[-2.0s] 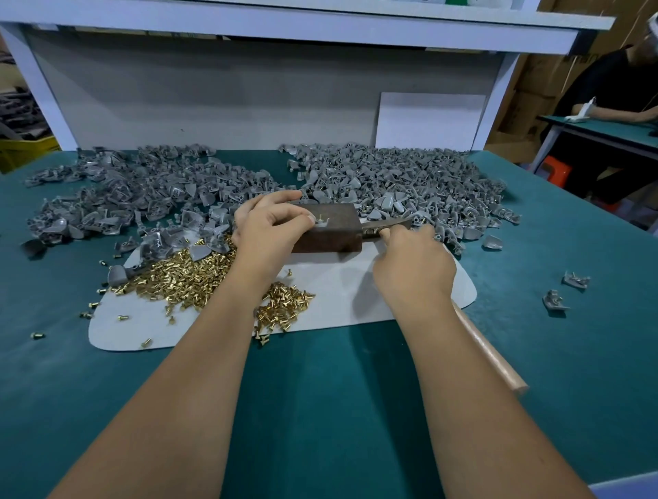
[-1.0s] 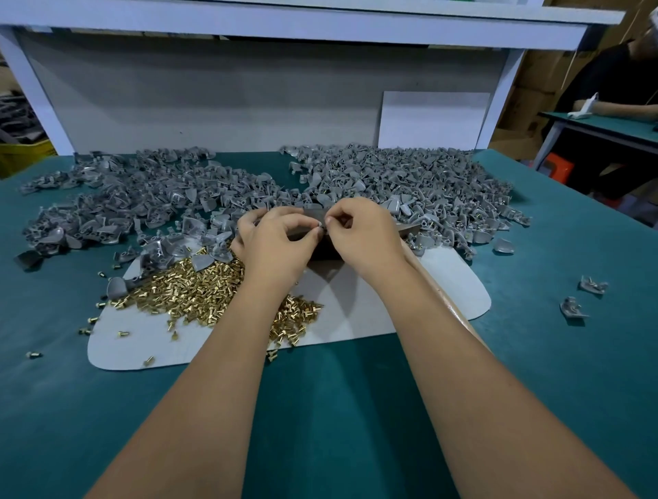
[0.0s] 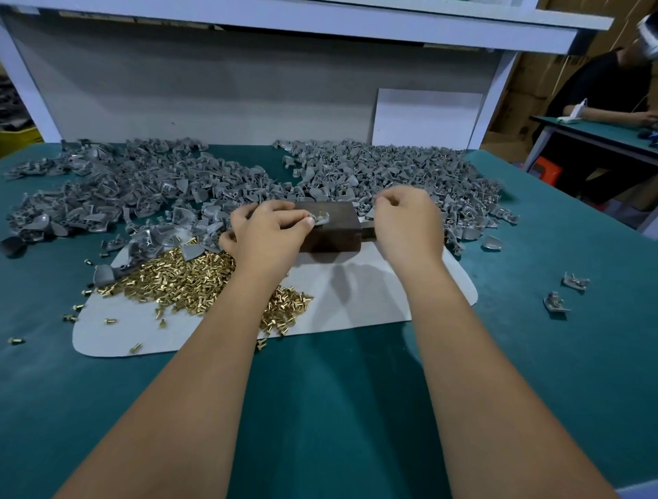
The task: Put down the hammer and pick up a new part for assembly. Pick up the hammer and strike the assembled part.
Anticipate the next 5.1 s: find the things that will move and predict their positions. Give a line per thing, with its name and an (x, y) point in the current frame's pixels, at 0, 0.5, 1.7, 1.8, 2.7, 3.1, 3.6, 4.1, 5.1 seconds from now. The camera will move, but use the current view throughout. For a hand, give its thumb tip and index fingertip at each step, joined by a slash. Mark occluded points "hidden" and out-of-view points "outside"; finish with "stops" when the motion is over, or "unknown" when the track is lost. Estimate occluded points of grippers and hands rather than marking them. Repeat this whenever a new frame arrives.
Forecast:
hammer with wooden handle: (437, 283) (449, 280) (426, 242) (439, 235) (428, 244) (429, 248) (459, 287) (475, 305) (475, 305)
small grey plastic clip: (320, 219) (321, 221) (321, 220) (323, 219) (323, 220) (323, 218) (315, 203) (333, 212) hidden
left hand: (314, 213)/(316, 222) (314, 215)/(314, 223) (319, 216)/(313, 227) (318, 216)/(314, 226) (320, 217)/(314, 228) (317, 215)/(316, 225) (315, 199)/(321, 204) (331, 208)/(332, 208) (216, 241)/(209, 234)
right hand: (384, 201)/(370, 210) (416, 247)/(412, 247) (376, 211)/(354, 172) (383, 190)/(365, 147) (377, 213)/(343, 165) (378, 217)/(360, 176) (421, 246)/(419, 247) (334, 211)/(335, 194) (247, 279)/(251, 257)

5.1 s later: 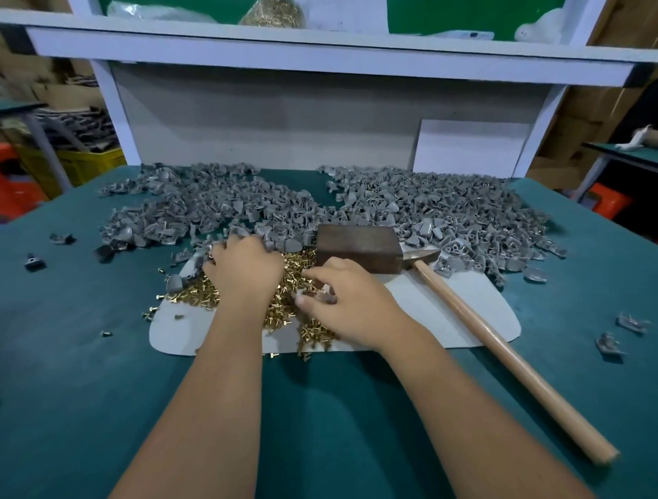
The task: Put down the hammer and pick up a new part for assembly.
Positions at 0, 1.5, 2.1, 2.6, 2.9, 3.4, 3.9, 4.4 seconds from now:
small grey plastic clip: hidden (333, 232) (349, 239) (349, 243) (349, 243) (355, 248) (360, 246) (363, 247)
left hand: (267, 258)/(262, 252) (338, 236)/(335, 221) (350, 247)/(356, 222) (327, 234)/(320, 216) (339, 233)/(340, 213) (345, 243)/(350, 236) (356, 238)/(362, 226) (363, 239)/(363, 233)
right hand: (296, 295)/(299, 275) (398, 245)/(392, 234) (416, 246)/(411, 236) (395, 240)/(390, 235) (387, 242)/(382, 237) (383, 243)/(372, 234) (373, 243)/(368, 215) (367, 243)/(360, 234)

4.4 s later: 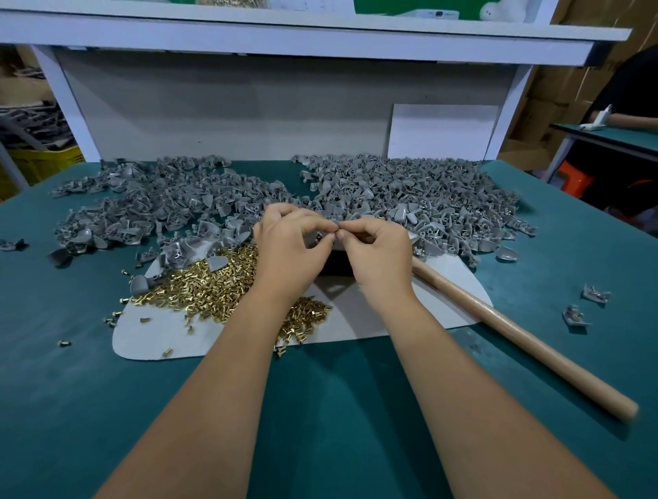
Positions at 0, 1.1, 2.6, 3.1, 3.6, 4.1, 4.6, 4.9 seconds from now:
left hand: (335, 228)/(335, 222) (320, 236)/(325, 239) (314, 233)/(323, 231) (317, 229)/(324, 229) (315, 231)/(323, 232) (320, 230)/(323, 232) stops
right hand: (339, 232)/(332, 223) (334, 234)/(325, 236) (329, 226)/(324, 234) (331, 226)/(327, 230) (339, 216)/(329, 226) (349, 215)/(334, 219) (328, 222)/(327, 230) (331, 224)/(327, 233)

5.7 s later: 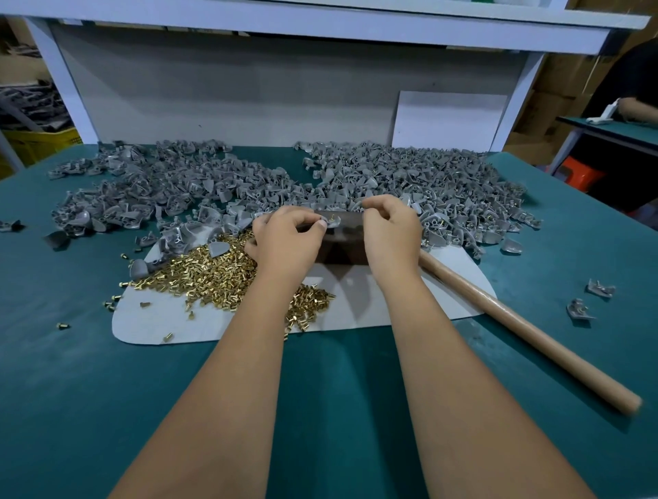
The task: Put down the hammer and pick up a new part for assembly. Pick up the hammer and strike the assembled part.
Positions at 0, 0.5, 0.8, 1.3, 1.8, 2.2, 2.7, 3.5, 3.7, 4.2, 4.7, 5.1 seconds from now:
hammer with wooden handle: (486, 305) (486, 305) (486, 305) (486, 305) (486, 305) (486, 305) (490, 303) (438, 238) (429, 247) (422, 236) (432, 238) (432, 234)
left hand: (322, 216)/(328, 224) (317, 215)/(323, 218) (317, 216)/(324, 214) (319, 215)/(325, 216) (321, 215)/(325, 217) (320, 214)/(325, 218) (319, 214)/(322, 217) (324, 214)/(324, 217) (323, 215)/(324, 217) (323, 213)/(323, 218) (320, 215)/(320, 216) (317, 212)/(315, 218)
right hand: (368, 212)/(354, 201) (335, 230)/(339, 211) (331, 209)/(327, 213) (330, 210)/(327, 217) (332, 212)/(327, 220) (339, 206)/(329, 210) (428, 264)/(427, 259) (375, 192)/(375, 178) (383, 203)/(388, 208) (380, 212)/(385, 223) (395, 205)/(384, 172) (394, 204)/(383, 166)

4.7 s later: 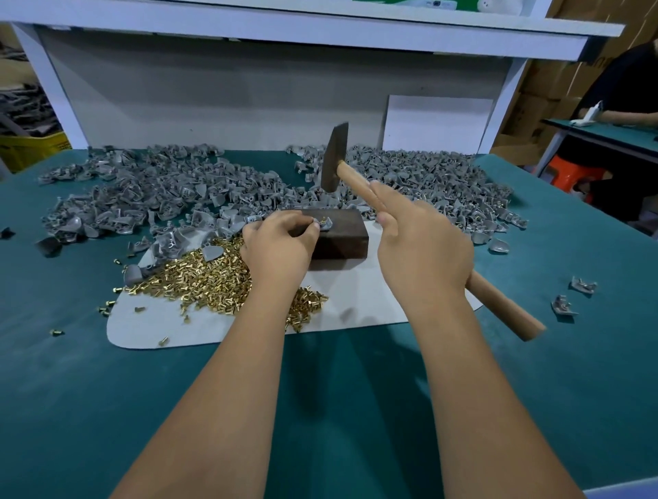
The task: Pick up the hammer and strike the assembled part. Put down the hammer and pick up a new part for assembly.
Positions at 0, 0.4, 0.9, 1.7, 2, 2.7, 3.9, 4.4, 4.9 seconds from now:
hammer with wooden handle: (422, 239) (421, 235) (415, 242) (413, 241) (419, 242) (421, 243) (438, 252) (439, 261) (446, 289)
right hand: (385, 207)/(374, 176) (385, 206)/(374, 170) (377, 219)/(361, 177) (373, 214)/(358, 171) (380, 216)/(369, 175) (381, 219)/(364, 176) (406, 217)/(407, 192) (412, 221)/(417, 193) (425, 258)/(420, 254)

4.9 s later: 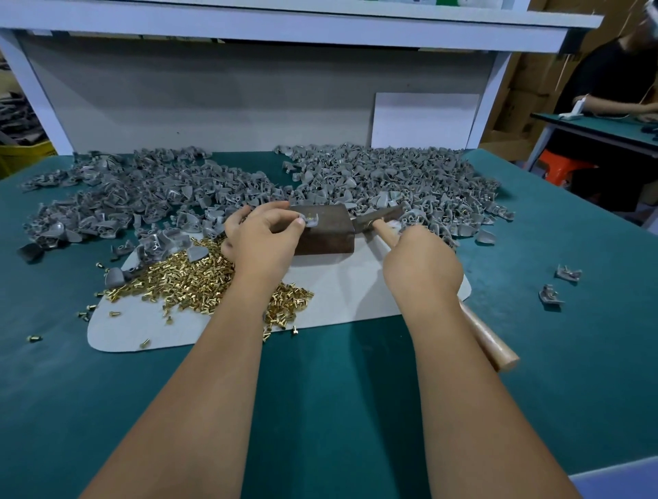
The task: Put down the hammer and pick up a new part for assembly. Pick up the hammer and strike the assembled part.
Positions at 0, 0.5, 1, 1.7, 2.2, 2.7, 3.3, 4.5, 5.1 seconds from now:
hammer with wooden handle: (430, 282) (414, 284) (414, 284) (414, 284) (414, 284) (418, 281) (411, 261) (396, 235) (402, 255)
right hand: (410, 253)/(404, 249) (315, 203)/(309, 209) (312, 207)/(316, 213) (317, 208)/(314, 216) (332, 207)/(320, 212) (385, 260)/(381, 234) (379, 225)/(383, 221) (358, 210)/(336, 149) (365, 230)/(341, 178)

